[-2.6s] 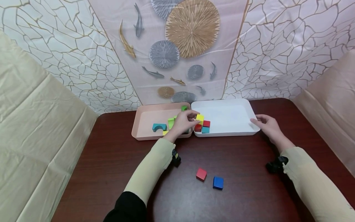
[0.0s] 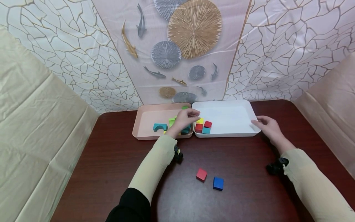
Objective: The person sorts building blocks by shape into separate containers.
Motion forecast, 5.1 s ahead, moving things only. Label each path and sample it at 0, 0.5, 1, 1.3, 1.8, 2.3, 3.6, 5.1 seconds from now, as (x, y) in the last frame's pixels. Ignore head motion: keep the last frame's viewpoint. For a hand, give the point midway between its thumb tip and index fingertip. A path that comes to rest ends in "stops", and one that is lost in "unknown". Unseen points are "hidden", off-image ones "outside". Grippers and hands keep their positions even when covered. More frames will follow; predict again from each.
left hand: (203, 116) (202, 117) (204, 120) (205, 121) (205, 128) (207, 138) (207, 153) (205, 166)

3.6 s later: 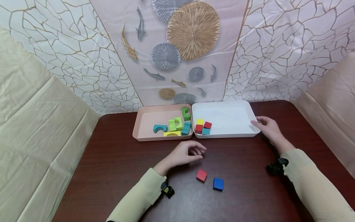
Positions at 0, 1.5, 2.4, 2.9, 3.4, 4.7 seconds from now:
left hand: (207, 153) (205, 166) (204, 172) (204, 173) (204, 172) (205, 169)

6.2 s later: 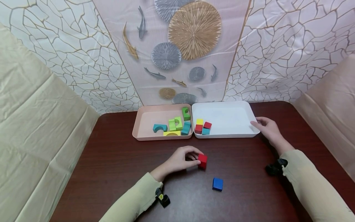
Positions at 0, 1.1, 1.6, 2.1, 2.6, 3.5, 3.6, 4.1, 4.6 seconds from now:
red cube block: (202, 162) (206, 148) (208, 141) (208, 134) (209, 128) (212, 127) (212, 127) (213, 128) (214, 130)
left hand: (205, 157) (208, 146) (209, 139) (210, 132) (210, 127) (213, 125) (213, 126) (215, 127) (216, 129)

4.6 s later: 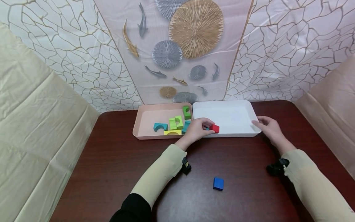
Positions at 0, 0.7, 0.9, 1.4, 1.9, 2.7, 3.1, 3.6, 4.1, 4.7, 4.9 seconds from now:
left hand: (217, 128) (218, 129) (217, 129) (217, 127) (216, 127) (217, 134) (217, 137) (217, 141) (217, 146) (218, 153) (218, 155)

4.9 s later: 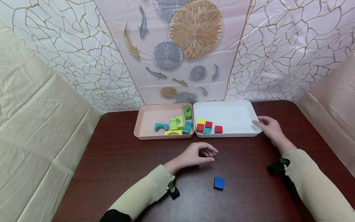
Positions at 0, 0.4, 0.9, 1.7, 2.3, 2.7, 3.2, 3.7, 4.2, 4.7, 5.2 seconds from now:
left hand: (218, 155) (217, 160) (217, 166) (219, 173) (221, 176) (221, 179) (222, 181) (221, 180) (221, 178) (221, 177) (221, 175)

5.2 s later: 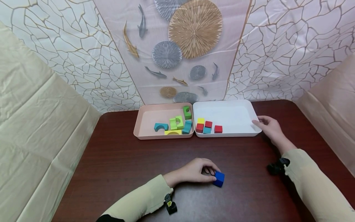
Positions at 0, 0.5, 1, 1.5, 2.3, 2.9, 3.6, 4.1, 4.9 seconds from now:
blue cube block: (219, 179) (219, 177) (218, 172) (219, 169) (217, 158) (217, 148) (211, 133) (209, 126) (209, 117)
left hand: (221, 175) (220, 173) (220, 168) (220, 164) (218, 155) (218, 145) (212, 131) (210, 123) (210, 115)

